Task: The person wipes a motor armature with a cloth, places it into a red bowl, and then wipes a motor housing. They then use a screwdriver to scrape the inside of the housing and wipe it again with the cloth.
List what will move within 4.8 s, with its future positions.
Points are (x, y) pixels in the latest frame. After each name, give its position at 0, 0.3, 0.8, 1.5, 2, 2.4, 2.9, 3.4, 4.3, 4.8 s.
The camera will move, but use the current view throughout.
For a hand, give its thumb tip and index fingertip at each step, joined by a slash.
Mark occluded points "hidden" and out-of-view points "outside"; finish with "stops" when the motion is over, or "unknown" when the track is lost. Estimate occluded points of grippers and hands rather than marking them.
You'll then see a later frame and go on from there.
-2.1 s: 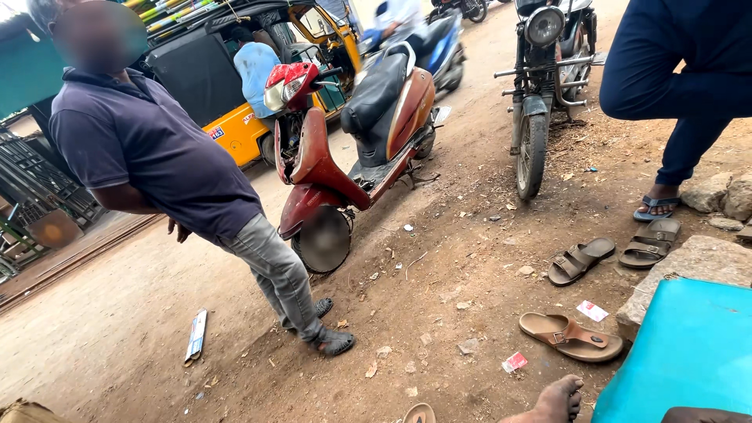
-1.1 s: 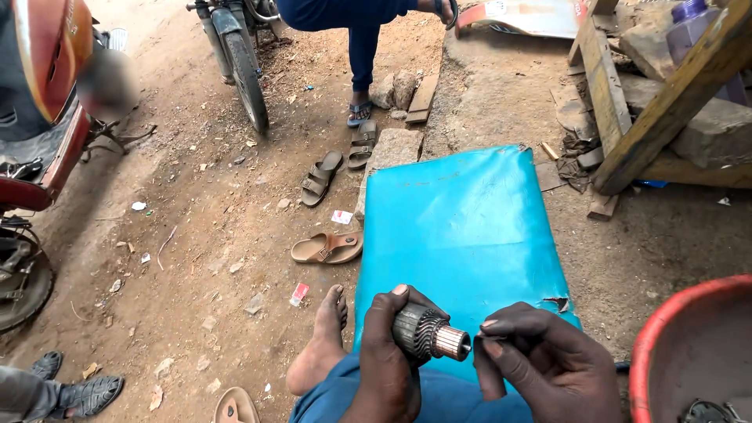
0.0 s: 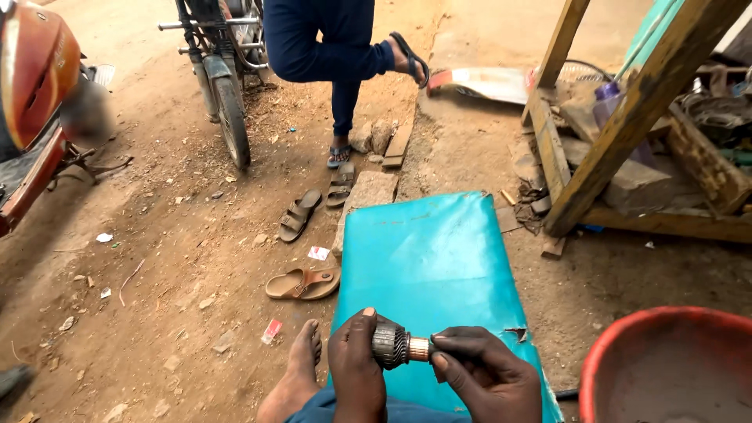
motor armature: (396, 345) (393, 343) (387, 350) (411, 338) (415, 340) (416, 343) (422, 351) (407, 356) (402, 365) (406, 360)
small piece of sandpaper: (441, 362) (438, 361) (439, 366) (456, 357) (464, 353) (468, 363) (470, 367) (459, 369) (449, 355) (429, 368)
left hand: (366, 311)/(387, 331) (361, 314)/(379, 333) (362, 314)/(379, 341) (409, 332)/(402, 319) (419, 339)/(413, 315) (419, 342)/(412, 332) (415, 339)/(410, 342) (396, 324)/(411, 349) (392, 328)/(404, 338) (402, 329)/(403, 337)
right hand: (442, 361)/(442, 343) (438, 365)/(433, 342) (422, 366)/(425, 356) (451, 331)/(442, 334) (458, 337)/(452, 338) (458, 341)/(452, 341) (461, 344)/(455, 345) (449, 356)/(446, 353) (457, 354)/(449, 336) (435, 356)/(424, 350)

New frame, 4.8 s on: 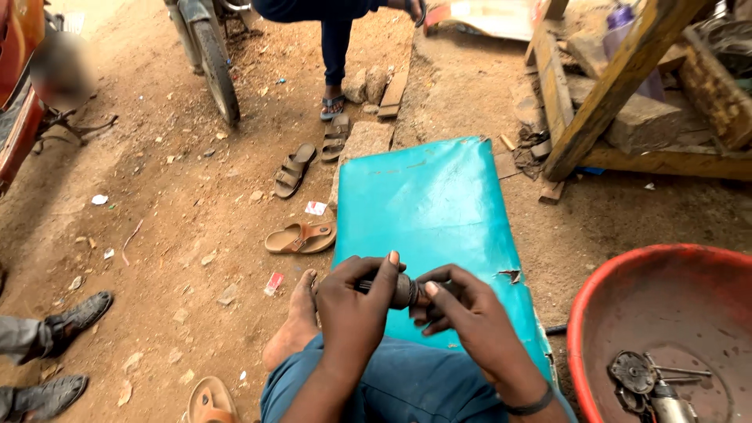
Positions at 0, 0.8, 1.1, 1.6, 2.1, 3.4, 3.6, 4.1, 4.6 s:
motor armature: (399, 290) (386, 320) (370, 368) (341, 363) (329, 373) (341, 400) (342, 390) (328, 388) (322, 383)
small piece of sandpaper: (422, 298) (422, 316) hidden hidden hidden (371, 354) (364, 362) (353, 373) hidden
left hand: (396, 260)/(397, 268) (381, 282)/(386, 325) (390, 385)/(360, 348) (355, 394)/(333, 362) (329, 364)/(322, 344) (330, 377)/(337, 395) (328, 370)/(337, 396) (314, 365)/(335, 385) (302, 357)/(323, 379)
right hand: (428, 287)/(418, 283) (422, 316)/(416, 309) (393, 329)/(386, 333) (364, 337)/(359, 339) (363, 345)/(354, 347) (383, 343)/(375, 335) (379, 353)/(368, 342) (356, 372)/(348, 368) (341, 368)/(344, 366)

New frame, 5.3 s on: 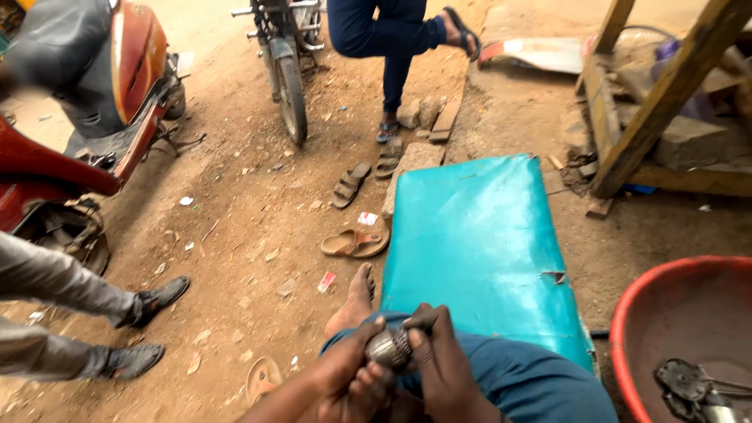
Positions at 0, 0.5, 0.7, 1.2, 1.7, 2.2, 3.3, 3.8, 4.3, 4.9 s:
motor armature: (389, 348) (393, 342) (388, 340) (389, 353) (392, 355) (392, 359) (402, 379) (405, 380) (397, 381) (409, 373)
left hand: (387, 313)/(399, 348) (382, 317)/(397, 348) (381, 319)/(398, 346) (386, 330)/(387, 333) (381, 315)/(378, 327) (381, 311)/(379, 335) (425, 386)/(410, 352) (415, 378)/(404, 353) (388, 344)/(406, 379) (411, 399)/(404, 341)
right hand: (417, 332)/(412, 328) (419, 329)/(413, 325) (413, 329)/(407, 329) (418, 339)/(412, 339) (417, 344)/(411, 341) (415, 351)/(411, 348) (432, 369)/(426, 356) (443, 369)/(437, 358) (436, 361)/(430, 358) (423, 351)/(416, 360)

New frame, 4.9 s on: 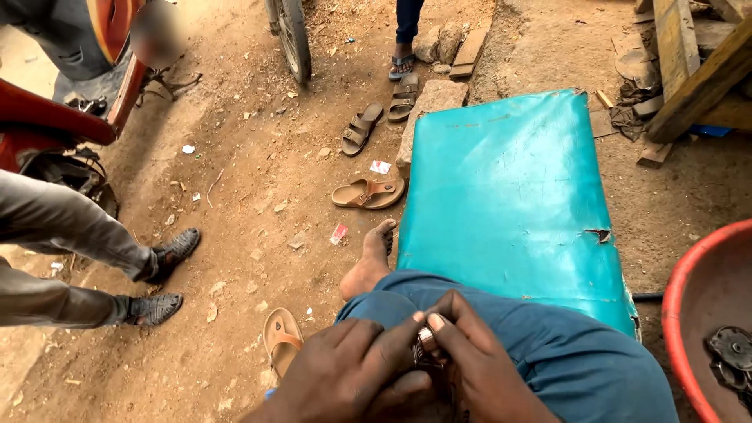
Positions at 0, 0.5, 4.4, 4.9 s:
motor armature: (418, 345) (390, 346) hidden (548, 327)
left hand: (420, 378)/(413, 314) (380, 310)/(402, 352) outside (630, 346)/(590, 336)
right hand: (433, 319)/(426, 328) (431, 328)/(427, 324) outside outside

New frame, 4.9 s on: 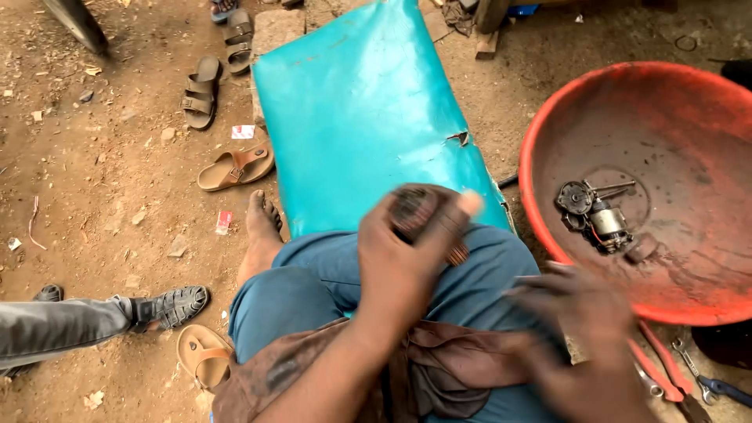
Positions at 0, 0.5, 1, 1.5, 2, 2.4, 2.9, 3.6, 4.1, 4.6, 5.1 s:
motor armature: (423, 221) (402, 225) (316, 164) (335, 175) (328, 181) (358, 174) (376, 170) (387, 174) (413, 194) (454, 190) (450, 179)
brown cloth: (411, 370) (476, 289) (366, 245) (375, 190) (307, 287) (365, 258) (405, 272) (392, 279) (383, 276) (386, 276) (389, 280)
left hand: (485, 211)/(460, 214) (402, 172)/(441, 193) (295, 121)/(335, 117) (317, 126)/(344, 144) (294, 136)/(323, 162) (322, 148)/(363, 168) (412, 150)/(395, 160) (429, 174)/(406, 175) (385, 157)/(381, 172) (392, 193)/(403, 210) (386, 171)/(421, 198)
right hand: (527, 317)/(542, 285) (544, 195)/(531, 191) (403, 206)/(387, 211) (490, 153)/(391, 138) (374, 236)/(331, 178) (389, 192)/(396, 199) (435, 180)/(410, 195) (433, 172)/(405, 180) (436, 173)/(400, 169) (463, 168)/(436, 172) (478, 160)/(443, 159)

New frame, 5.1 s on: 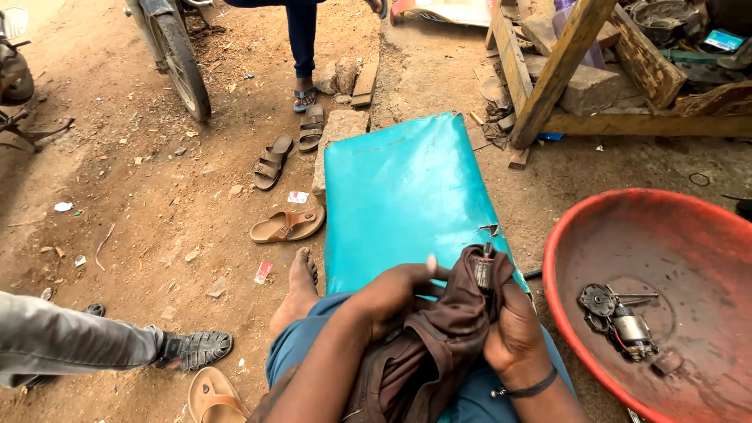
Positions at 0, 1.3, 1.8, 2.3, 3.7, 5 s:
motor armature: (483, 273) (490, 278) hidden hidden hidden (489, 310)
brown cloth: (429, 352) (442, 327) (449, 306) (454, 289) (486, 304) (459, 336)
left hand: (429, 256)/(453, 284) (433, 289)/(445, 270) unknown

